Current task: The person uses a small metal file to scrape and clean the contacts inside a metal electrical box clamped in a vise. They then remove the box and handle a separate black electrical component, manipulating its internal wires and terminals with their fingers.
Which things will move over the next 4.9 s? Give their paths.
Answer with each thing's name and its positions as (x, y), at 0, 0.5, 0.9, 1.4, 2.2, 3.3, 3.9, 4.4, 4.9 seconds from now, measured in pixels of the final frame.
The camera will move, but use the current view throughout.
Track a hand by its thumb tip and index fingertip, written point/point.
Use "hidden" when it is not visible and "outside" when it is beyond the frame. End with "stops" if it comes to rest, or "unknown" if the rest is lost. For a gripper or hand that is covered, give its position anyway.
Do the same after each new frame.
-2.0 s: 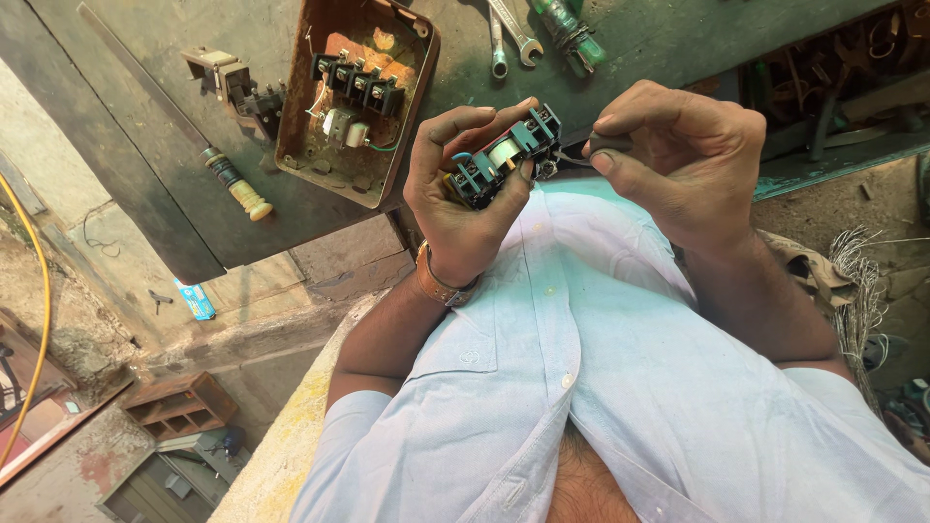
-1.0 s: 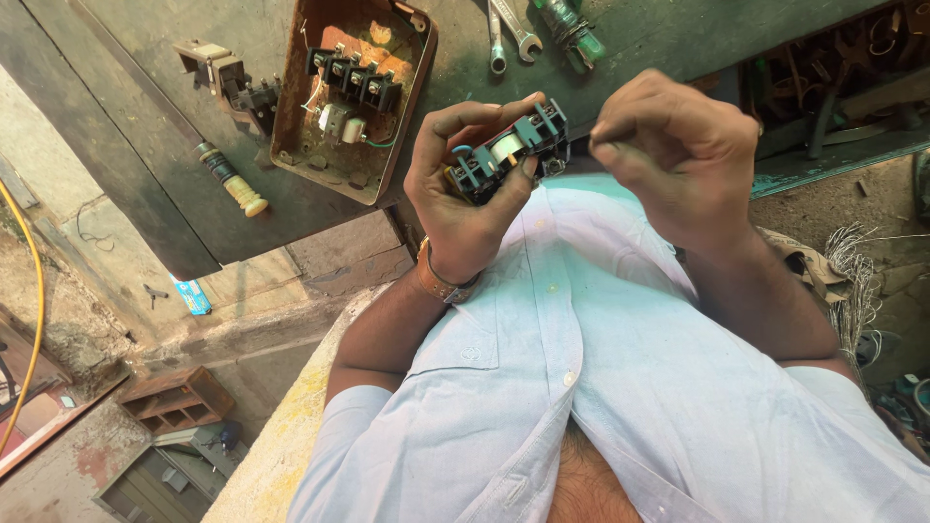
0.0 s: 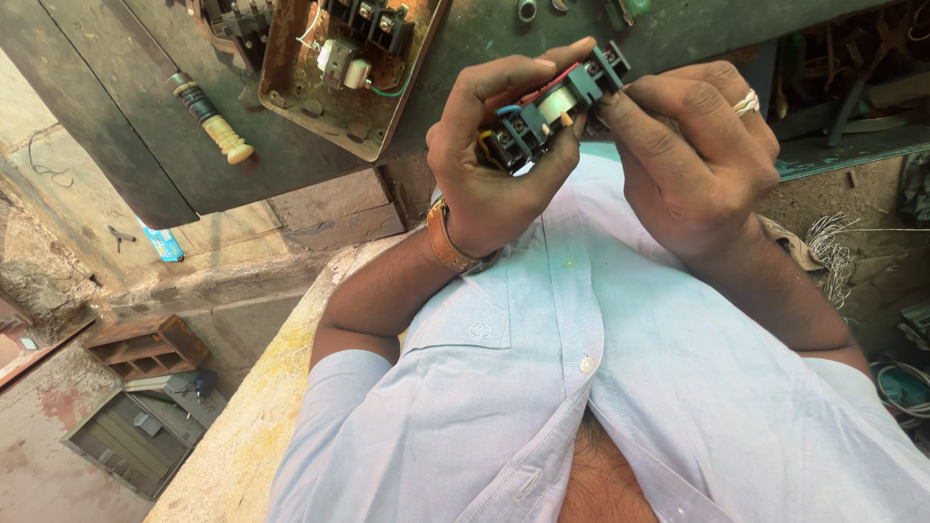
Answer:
small dark piece of sandpaper: hidden hidden hidden (633, 119) (638, 111) (686, 108) (652, 138) (620, 129) (597, 119)
left hand: (575, 122)/(541, 67) (581, 123)/(541, 68) (579, 131)/(547, 76) (573, 133)/(541, 79) (566, 131)/(534, 82) (571, 127)/(538, 81) (581, 127)/(550, 75) (573, 131)/(538, 87) (571, 128)/(534, 83)
right hand: (605, 90)/(600, 81) (592, 104)/(603, 109) (604, 105)/(600, 109) (634, 121)/(659, 112) (648, 128)/(672, 98) (686, 106)/(703, 93) (662, 133)/(672, 118) (624, 112)/(639, 94) (597, 101)/(611, 104)

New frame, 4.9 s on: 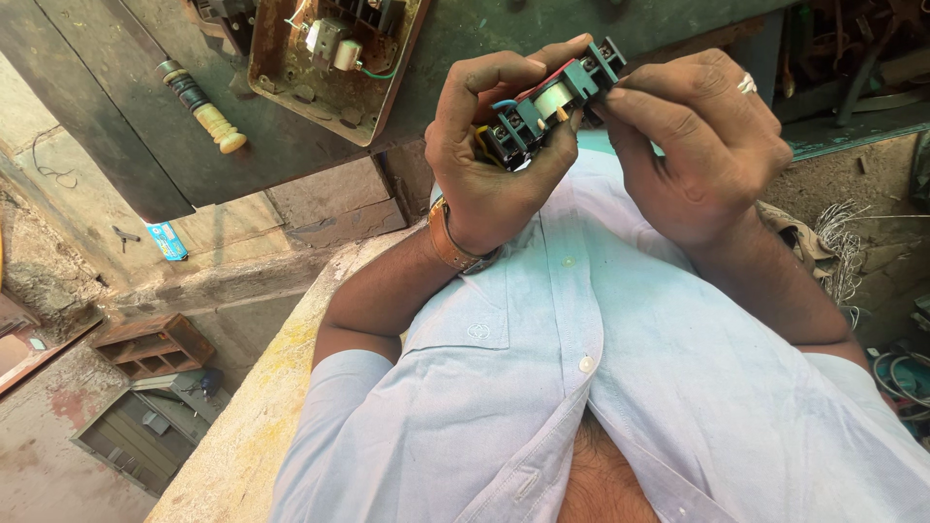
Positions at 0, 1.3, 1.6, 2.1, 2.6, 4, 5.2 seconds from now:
left hand: (570, 117)/(530, 72) (576, 122)/(537, 76) (575, 126)/(551, 81) (576, 122)/(549, 76) (575, 127)/(551, 82) stops
right hand: (596, 90)/(610, 92) (587, 98)/(597, 98) (587, 109)/(596, 108) (600, 99)/(604, 93) (595, 111)/(601, 105) (595, 105)/(604, 102) (596, 103)/(597, 92)

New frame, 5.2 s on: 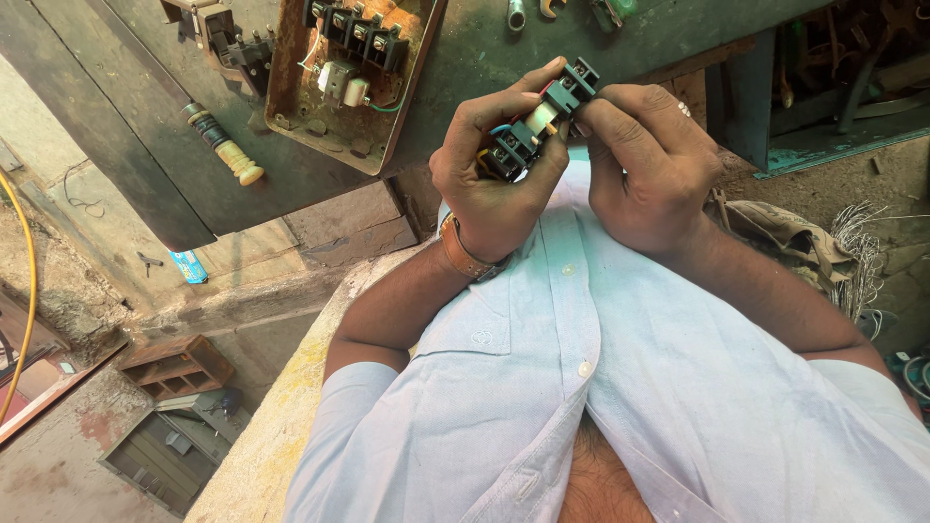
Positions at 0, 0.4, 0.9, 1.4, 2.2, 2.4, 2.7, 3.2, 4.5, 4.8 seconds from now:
black electrical contactor block with coil and wires: (541, 119) (536, 122) (537, 120) (538, 117) (535, 123) (536, 122) (538, 118) (547, 123) (569, 108) (579, 105)
small dark piece of sandpaper: hidden hidden hidden hidden hidden hidden (580, 111) (636, 91) (644, 137) (644, 124)
left hand: (560, 133)/(531, 99) (555, 135)/(520, 107) (555, 132)/(520, 106) (557, 130)/(517, 108) (556, 135)/(513, 116) (556, 134)/(513, 115) (558, 132)/(516, 112) (531, 101)/(526, 69) (486, 69)/(548, 28) (497, 89)/(554, 26)
right hand: (582, 112)/(581, 102) (581, 110)/(579, 101) (578, 108)/(582, 100) (574, 111)/(586, 108) (568, 111)/(579, 115) (570, 114)/(581, 117) (577, 109)/(591, 114) (648, 79)/(658, 74) (672, 119)/(663, 95) (643, 133)/(657, 87)

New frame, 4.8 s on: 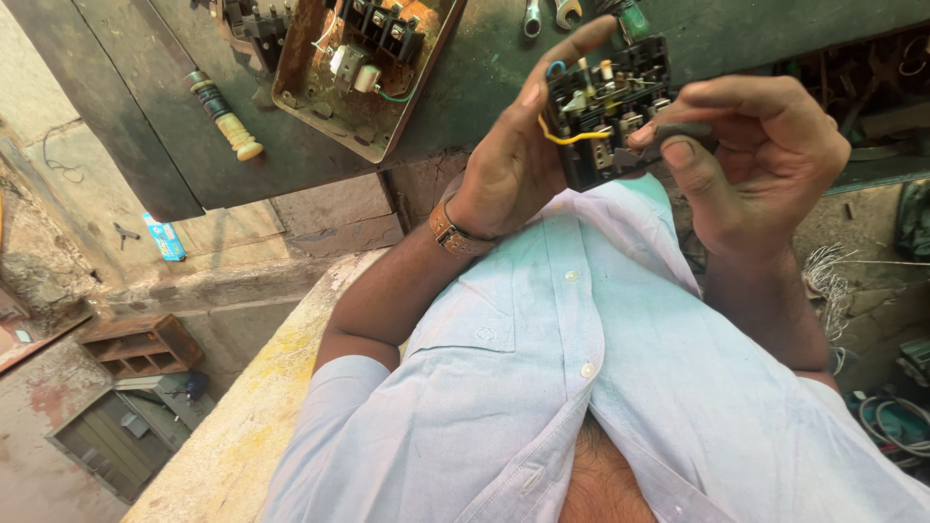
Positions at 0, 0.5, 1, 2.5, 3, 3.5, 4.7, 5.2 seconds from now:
black electrical contactor block with coil and wires: (610, 113) (597, 119) (589, 121) (585, 112) (587, 105) (585, 106) (559, 98) (561, 96)
small dark piece of sandpaper: (679, 135) (679, 156) (601, 141) (597, 144) hidden hidden hidden hidden
left hand: (536, 89)/(592, 36) (538, 106)/(605, 37) (565, 111)/(611, 69) (574, 113)/(599, 66) (578, 109)/(599, 62) (570, 106)/(594, 61) (570, 101)/(585, 50) (572, 94)/(585, 48)
right hand: (678, 143)/(694, 102) (684, 132)/(688, 125) (597, 128)/(607, 125) (591, 130)/(603, 120) (603, 126)/(613, 117) (599, 128)/(612, 126) (592, 140)/(590, 131) (600, 137)/(595, 127)

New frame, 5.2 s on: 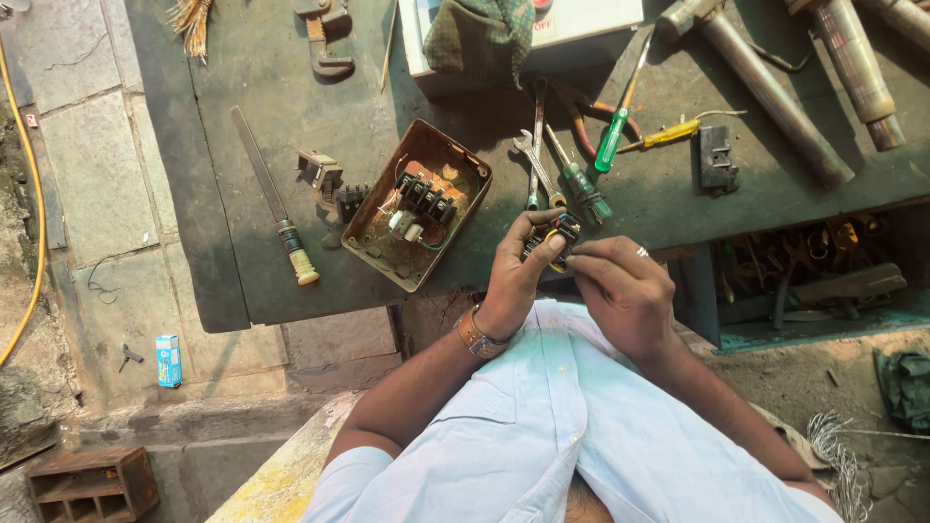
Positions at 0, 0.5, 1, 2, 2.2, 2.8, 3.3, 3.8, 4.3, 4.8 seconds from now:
black electrical contactor block with coil and wires: (551, 241) (555, 245) (562, 245) (562, 253) (565, 254) (571, 254) (560, 262) (569, 273) (563, 267) (560, 262)
left hand: (558, 239)/(564, 216) (563, 243)/(569, 219) (566, 245)/(572, 219) (565, 251)/(571, 222) (569, 252)/(575, 224) (574, 255)/(580, 227) (552, 254)/(569, 233) (550, 268)/(577, 251) (551, 273)/(571, 248) (556, 272)/(565, 242)
right hand: (577, 265)/(572, 256) (581, 257)/(583, 248) (585, 264)/(585, 258) (586, 273)/(582, 260) (590, 275)/(587, 260) (592, 280)/(593, 264) (581, 272)/(584, 265) (577, 288)/(584, 283) stops

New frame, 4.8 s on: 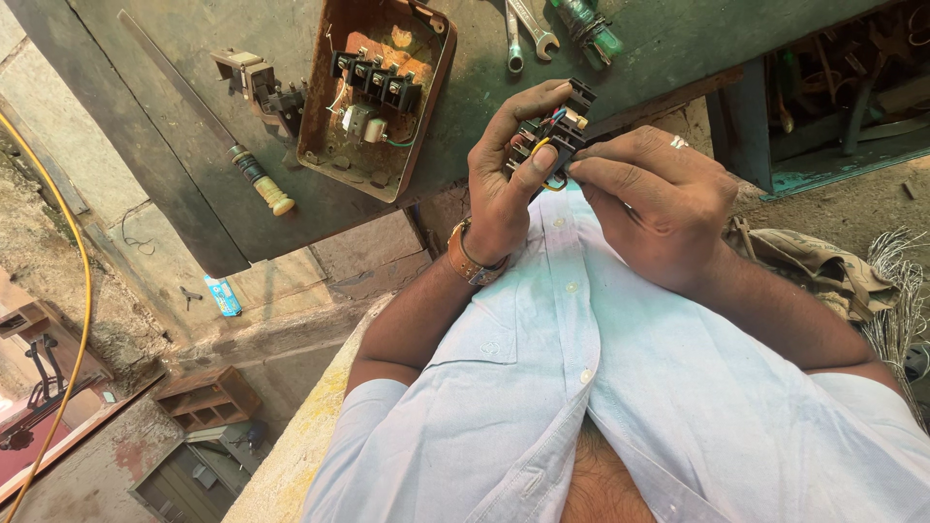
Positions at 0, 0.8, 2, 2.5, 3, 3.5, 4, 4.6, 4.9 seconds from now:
black electrical contactor block with coil and wires: (552, 137) (553, 140) (551, 130) (561, 114) (540, 114) (536, 116) (540, 111) (541, 99) (545, 96)
small dark piece of sandpaper: hidden hidden (571, 152) (590, 140) (608, 128) (609, 120) (607, 117) (595, 120) (603, 118)
left hand: (547, 153)/(558, 102) (555, 158)/(561, 108) (547, 135)/(560, 87) (578, 127)/(559, 77) (564, 122)/(549, 82) (556, 124)/(545, 82) (556, 117)/(545, 74) (557, 99)/(552, 59) (562, 102)/(551, 55)
right hand: (578, 169)/(577, 163) (575, 173)/(576, 161) (574, 149)/(579, 139) (581, 144)/(607, 129) (580, 120)/(595, 116) (577, 115)/(592, 112) (580, 121)/(600, 113) (561, 108)/(588, 106) (564, 108)/(593, 111)

